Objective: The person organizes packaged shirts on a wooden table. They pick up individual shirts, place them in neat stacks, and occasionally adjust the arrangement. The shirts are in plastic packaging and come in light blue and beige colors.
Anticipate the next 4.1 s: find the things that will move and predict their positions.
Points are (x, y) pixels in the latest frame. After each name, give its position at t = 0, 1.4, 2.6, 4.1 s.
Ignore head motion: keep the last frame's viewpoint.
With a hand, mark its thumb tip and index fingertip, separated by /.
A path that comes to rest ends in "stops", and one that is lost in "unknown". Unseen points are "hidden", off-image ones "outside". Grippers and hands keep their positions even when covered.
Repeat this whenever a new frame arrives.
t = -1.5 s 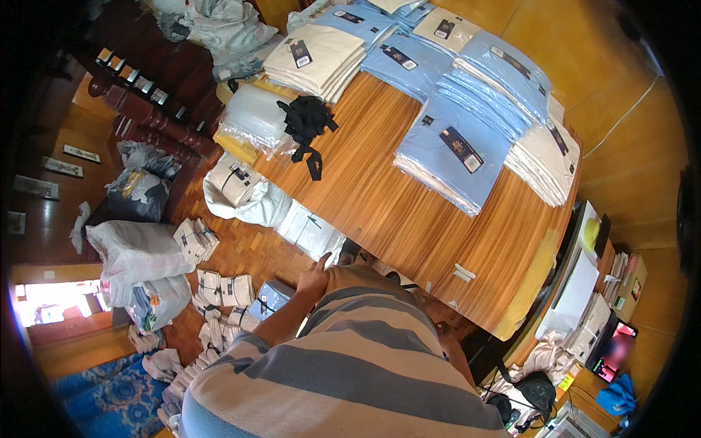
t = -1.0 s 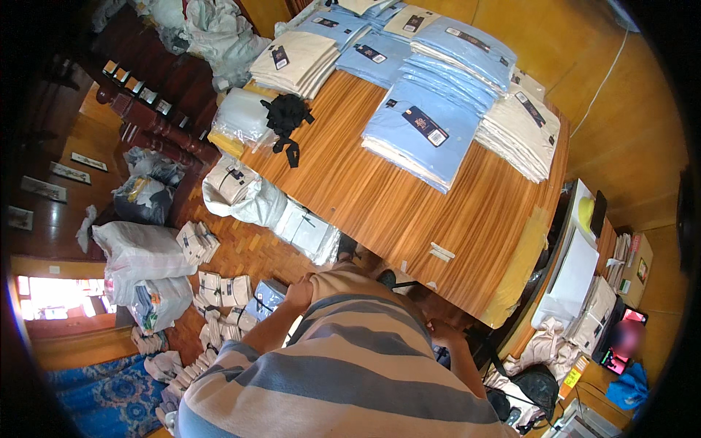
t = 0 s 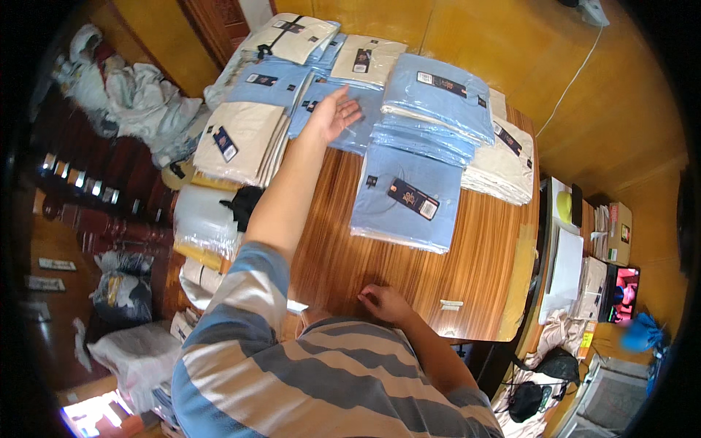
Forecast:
bundle of packaged shirts with beige top: (367, 61) (385, 64) (307, 228) (307, 255)
left hand: (347, 88)/(349, 99) (372, 62)/(369, 70) (254, 253)/(278, 234) (277, 242)/(273, 228)
right hand: (360, 301)/(363, 298) (362, 308)/(369, 310) (401, 292)/(384, 283) (393, 297)/(395, 297)

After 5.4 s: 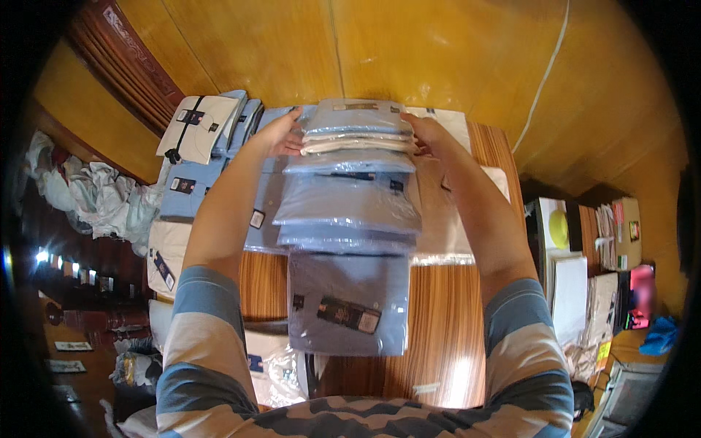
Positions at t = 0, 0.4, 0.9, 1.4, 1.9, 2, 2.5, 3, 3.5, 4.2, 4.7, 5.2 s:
bundle of blue and beige packaged shirts: (356, 123) (355, 129) (354, 138) (335, 298) (382, 399) (377, 414) (375, 407) (377, 394) (332, 336) (349, 316) (345, 306) (349, 300)
left hand: (304, 109)/(304, 129) (317, 119)/(315, 130) (294, 129)/(293, 133) (244, 353)/(238, 307) (327, 421)/(311, 384) (334, 426)/(323, 383) (342, 416)/(329, 374) (340, 398)/(324, 366) (281, 303)/(287, 295) (296, 294)/(299, 282) (284, 278)/(306, 272) (283, 268)/(303, 261)
right hand: (403, 116)/(411, 127) (389, 121)/(400, 130) (404, 137)/(412, 138) (395, 351)/(430, 298) (420, 417)/(448, 388) (421, 423)/(451, 388) (402, 421)/(430, 388) (403, 406)/(429, 376) (392, 315)/(392, 307) (406, 299)/(413, 285) (405, 285)/(399, 281) (408, 284)/(398, 278)

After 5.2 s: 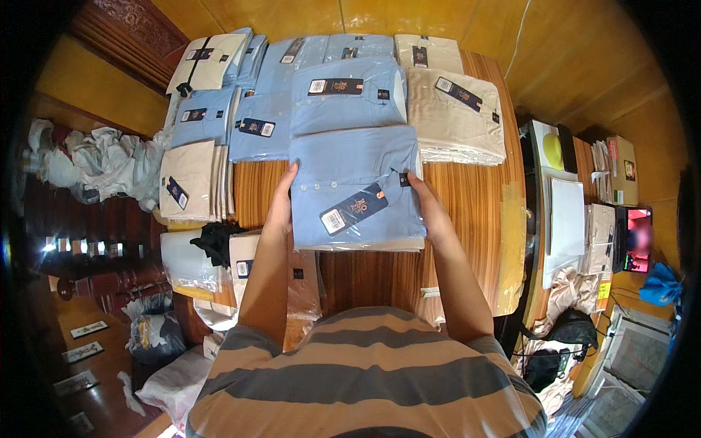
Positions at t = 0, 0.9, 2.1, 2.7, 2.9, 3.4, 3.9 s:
light blue packaged shirt: (360, 47) (360, 47) (359, 52) (360, 44) (359, 24) (251, 26) (292, 290)
left hand: (293, 164)/(310, 163) (266, 99)/(269, 100) (350, 57)/(332, 57) (352, 35)/(344, 36) (352, 16)/(342, 6) (197, 79)/(161, 60) (244, 296)/(248, 271)
right hand: (411, 175)/(401, 177) (415, 209)/(419, 191) (452, 240)/(452, 245) (452, 239)/(452, 244) (452, 239)/(452, 244) (472, 233)/(475, 225) (335, 325)/(342, 287)

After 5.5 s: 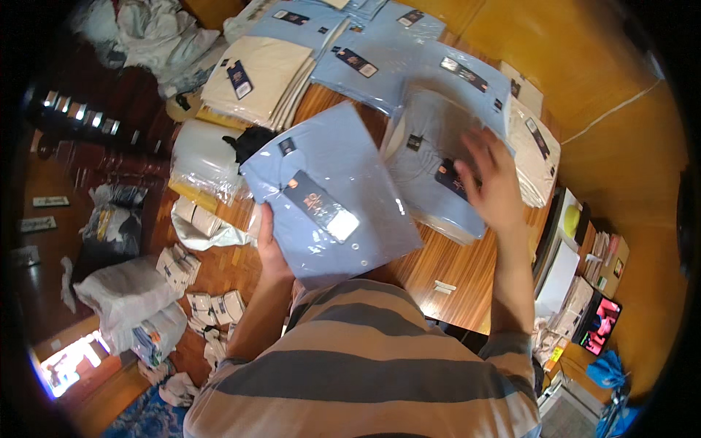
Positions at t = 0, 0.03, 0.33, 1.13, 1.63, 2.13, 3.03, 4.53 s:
bundle of blue and beige packaged shirts: (447, 227) (447, 227) hidden hidden hidden hidden hidden (440, 184)
light blue packaged shirt: (438, 159) (440, 157) (465, 148) (465, 148) (465, 148) hidden hidden hidden
light blue packaged shirt: (329, 197) (331, 196) (335, 187) (396, 220) (458, 178) (444, 167) (441, 162) (445, 134)
tall stack of blue packaged shirts: (466, 79) (466, 79) (466, 79) (466, 79) (466, 79) (466, 79) (466, 79) (474, 62)
left hand: (260, 205)/(294, 186) (261, 204)/(295, 186) (260, 194)/(300, 176) (316, 210)/(349, 188) (388, 170)/(391, 160) (383, 228)/(388, 227) (392, 199)/(409, 194) (401, 170)/(416, 163)
right hand: (468, 157)/(471, 132) (462, 170)/(466, 144) (447, 220)/(454, 201) (489, 290)/(509, 239) (502, 189)/(511, 180) (486, 178)/(513, 169) (491, 168)/(502, 151) (495, 135)/(503, 119)

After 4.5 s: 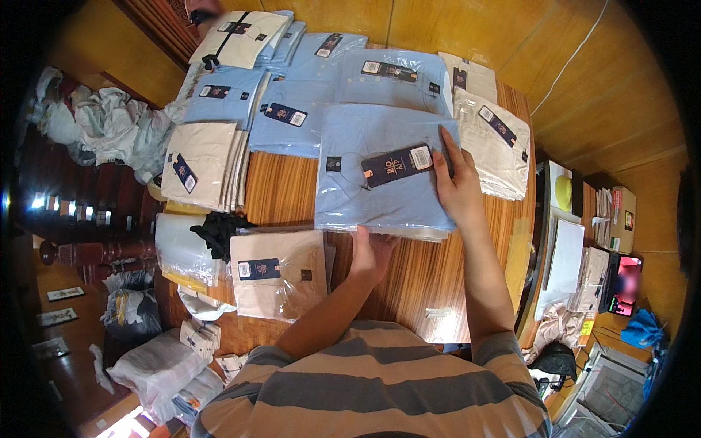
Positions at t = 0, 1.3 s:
bundle of blue and beige packaged shirts: (386, 233) (399, 167)
light blue packaged shirt: (387, 170) (395, 108)
short stack of blue packaged shirts: (386, 238) (398, 178)
tall stack of blue packaged shirts: (394, 79) (401, 38)
left hand: (350, 224)/(374, 204) (364, 153)/(374, 141)
right hand: (438, 153)/(444, 130) (439, 95)/(444, 79)

